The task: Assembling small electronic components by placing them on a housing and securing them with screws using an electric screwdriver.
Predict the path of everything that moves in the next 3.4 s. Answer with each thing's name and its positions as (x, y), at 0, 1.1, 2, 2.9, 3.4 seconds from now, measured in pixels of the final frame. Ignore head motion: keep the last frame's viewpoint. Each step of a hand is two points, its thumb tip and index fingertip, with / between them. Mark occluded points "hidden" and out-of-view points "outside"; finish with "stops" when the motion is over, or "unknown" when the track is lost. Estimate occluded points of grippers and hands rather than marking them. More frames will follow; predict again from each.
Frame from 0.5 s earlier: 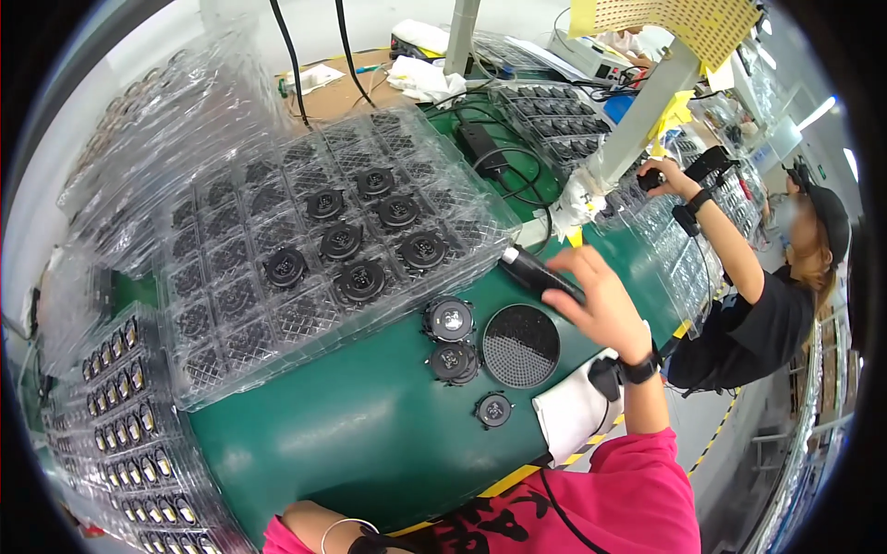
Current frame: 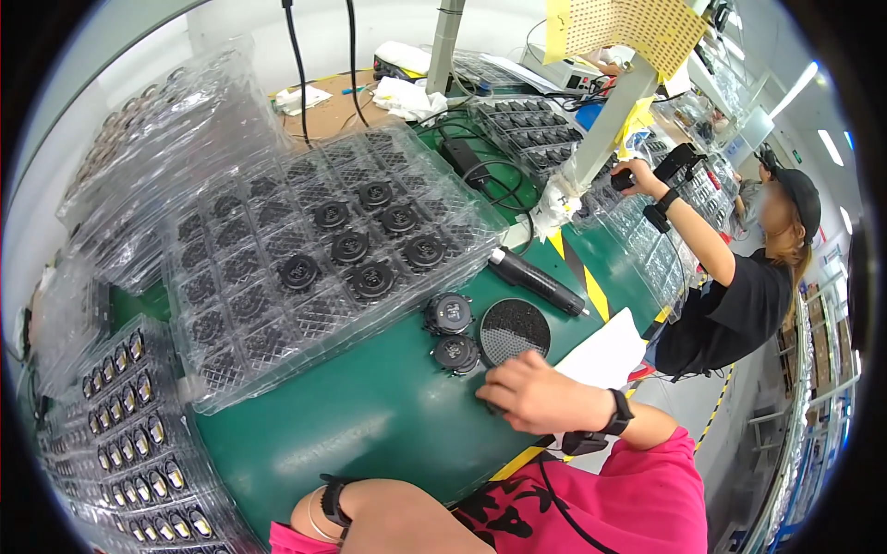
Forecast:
round black housing: (495, 399) (444, 308) (434, 157) (381, 136) (380, 134)
round black housing: (450, 313) (454, 322) (446, 172) (400, 157) (400, 157)
round black housing: hidden (457, 330) (454, 184) (427, 184) (427, 180)
round black housing: hidden (443, 323) (438, 198) stops
round black housing: hidden (440, 327) (467, 227) stops
left hand: outside (568, 428)/(580, 437) (552, 410)/(568, 419) stops
right hand: (512, 412)/(482, 388) (446, 346)/(457, 299) (445, 212)/(432, 167) (374, 147)/(384, 117) (426, 193)/(420, 163)

